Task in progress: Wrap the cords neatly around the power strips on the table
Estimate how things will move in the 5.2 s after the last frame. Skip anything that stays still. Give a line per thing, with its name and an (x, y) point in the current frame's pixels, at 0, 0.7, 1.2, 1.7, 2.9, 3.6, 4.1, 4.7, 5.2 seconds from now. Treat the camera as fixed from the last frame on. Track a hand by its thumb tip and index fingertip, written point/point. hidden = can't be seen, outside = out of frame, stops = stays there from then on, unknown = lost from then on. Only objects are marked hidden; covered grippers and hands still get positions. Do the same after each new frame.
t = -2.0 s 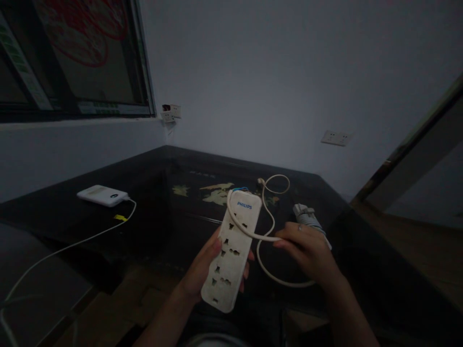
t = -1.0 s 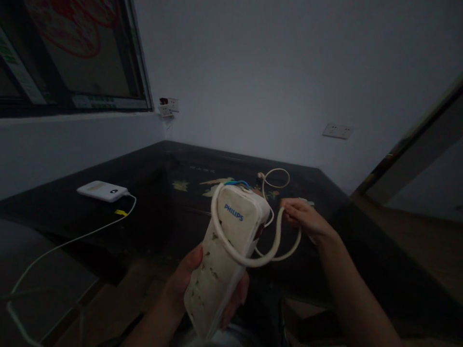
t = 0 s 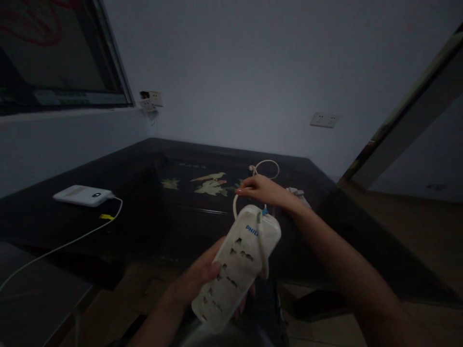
white Philips power strip with cord: (237, 267) (222, 226) (220, 230) (221, 237) (210, 249) (204, 255) (204, 264) (241, 283) (224, 252)
left hand: (218, 263)/(245, 246) (211, 222)/(214, 203) (226, 228)/(218, 202) (228, 232)/(209, 201) (211, 234)/(200, 199) (196, 235)/(210, 201) (193, 257)/(203, 204) (232, 298)/(249, 245) (234, 245)/(232, 211)
right hand: (236, 192)/(243, 199) (227, 223)/(220, 207) (235, 222)/(219, 204) (229, 231)/(218, 216) (256, 204)/(258, 207) (246, 216)/(247, 226) (247, 234)/(254, 245) (225, 224)/(238, 223) (221, 203)/(227, 211)

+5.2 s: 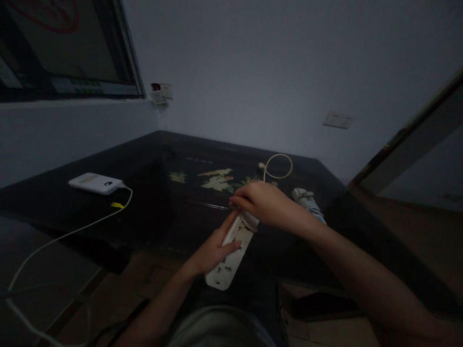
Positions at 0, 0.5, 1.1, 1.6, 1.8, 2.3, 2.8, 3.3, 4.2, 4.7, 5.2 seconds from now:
white Philips power strip with cord: (232, 248) (232, 245) (232, 250) (233, 246) (231, 246) (233, 248) (226, 241) (221, 247) (222, 263) (220, 255) (209, 245)
left hand: (242, 241)/(241, 207) (237, 242)/(228, 209) (235, 239)/(237, 221) (230, 238)/(238, 226) (228, 232)/(239, 232) (228, 233)/(240, 236) (224, 228)/(234, 229) (214, 229)/(235, 240) (213, 260)/(233, 273) (209, 270)/(240, 252) (195, 241)/(211, 270)
right hand: (232, 198)/(237, 207) (239, 208)/(229, 208) (241, 221)/(231, 217) (240, 222)/(232, 219) (241, 220)/(232, 219) (244, 221)/(232, 221) (248, 226)/(249, 228) (257, 232)/(256, 243) (266, 233)/(253, 236) (241, 221)/(235, 216) (234, 210)/(237, 210)

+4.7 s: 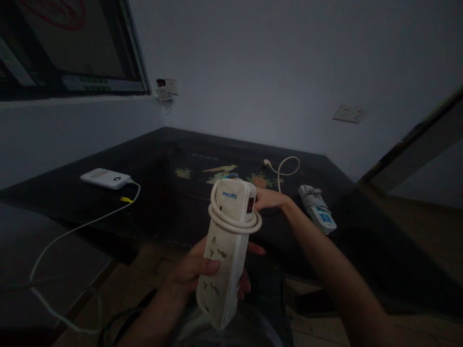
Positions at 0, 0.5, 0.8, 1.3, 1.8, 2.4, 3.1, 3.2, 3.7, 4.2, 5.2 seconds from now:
white Philips power strip with cord: (226, 251) (215, 241) (212, 237) (195, 214) (192, 222) (230, 255) (238, 226) (234, 225) (227, 219) (219, 218) (230, 236)
left hand: (217, 265)/(248, 248) (202, 236)/(218, 265) (198, 237)/(215, 258) (193, 217)/(204, 211) (188, 220)/(202, 216) (207, 265)/(238, 272) (236, 237)/(242, 224) (233, 233)/(238, 221) (231, 225)/(233, 213) (221, 219)/(225, 212) (218, 231)/(241, 239)
right hand: (247, 218)/(241, 212) (240, 206)/(243, 207) (250, 200)/(252, 204) (277, 198)/(280, 206) (284, 194)/(284, 201) (257, 202)/(258, 208) (237, 189)/(245, 189) (237, 188)/(244, 188) (235, 206)/(233, 206) (260, 215)/(258, 235) (271, 227)/(257, 236)

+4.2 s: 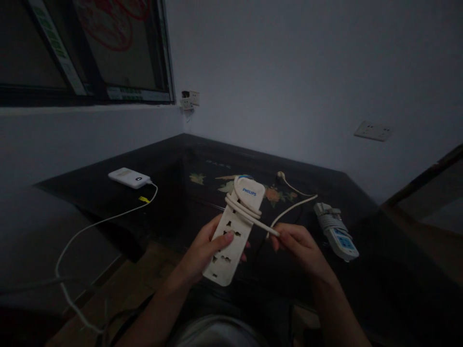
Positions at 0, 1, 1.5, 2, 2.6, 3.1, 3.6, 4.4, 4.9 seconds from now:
white Philips power strip with cord: (234, 230) (246, 251) (241, 255) (253, 277) (243, 238) (222, 213) (228, 216) (237, 232) (226, 237)
left hand: (237, 232)/(240, 224) (235, 245)/(258, 256) (228, 246)/(243, 283) unknown
right hand: (279, 233)/(273, 253) (291, 248)/(271, 254) (267, 221)/(261, 219) (249, 224)/(256, 225) (238, 207)/(245, 204) (239, 208)/(246, 225) (255, 205)/(256, 221) (263, 227)/(261, 238) (279, 241)/(270, 249)

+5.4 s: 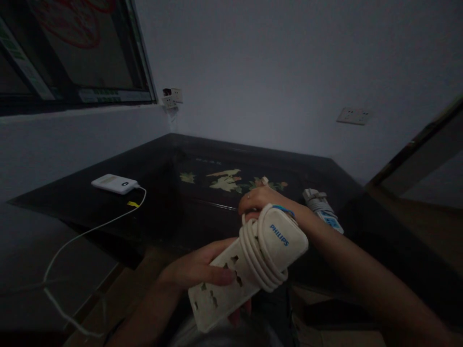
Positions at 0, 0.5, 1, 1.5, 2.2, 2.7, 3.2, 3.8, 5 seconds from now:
white Philips power strip with cord: (247, 269) (238, 243) (233, 233) (215, 213) (216, 196) (215, 178) (216, 182) (224, 199) (309, 303)
left hand: (236, 277)/(260, 256) (238, 250)/(243, 239) (240, 232)/(240, 222) (218, 214)/(222, 213) (214, 209)/(223, 192) (217, 194)/(221, 181) (222, 199)/(221, 187) (213, 213)/(232, 199) (245, 322)/(260, 270)
right hand: (239, 212)/(245, 213) (236, 204)/(241, 197) (232, 194)/(237, 197) (234, 212)/(237, 216) (259, 203)/(275, 215) (308, 202)/(315, 219) (318, 236)/(307, 243) (306, 208)/(302, 208) (262, 199)/(262, 196)

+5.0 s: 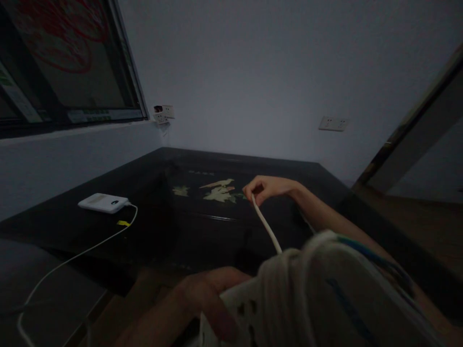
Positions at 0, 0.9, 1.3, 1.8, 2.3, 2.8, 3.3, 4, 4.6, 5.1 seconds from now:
white Philips power strip with cord: (300, 308) (250, 235) (224, 211) (220, 211) (226, 220) (224, 230) (272, 288) (267, 279) (259, 266) (255, 232)
left hand: (238, 334)/(252, 279) (249, 245)/(250, 223) (225, 222)/(224, 209) (222, 222)/(220, 207) (221, 234)/(228, 219) (208, 237)/(229, 237) (242, 310)/(265, 275) (258, 294)/(257, 253) (259, 285)/(263, 252) (258, 251)/(250, 229)
right hand: (252, 208)/(252, 204) (246, 199)/(266, 203) (273, 220)/(273, 223) (278, 219)/(271, 219) (271, 232)/(267, 231) (265, 239)/(261, 243) (249, 242)/(246, 241) (249, 246)/(249, 231) (237, 231)/(237, 214) (258, 250)/(253, 238)

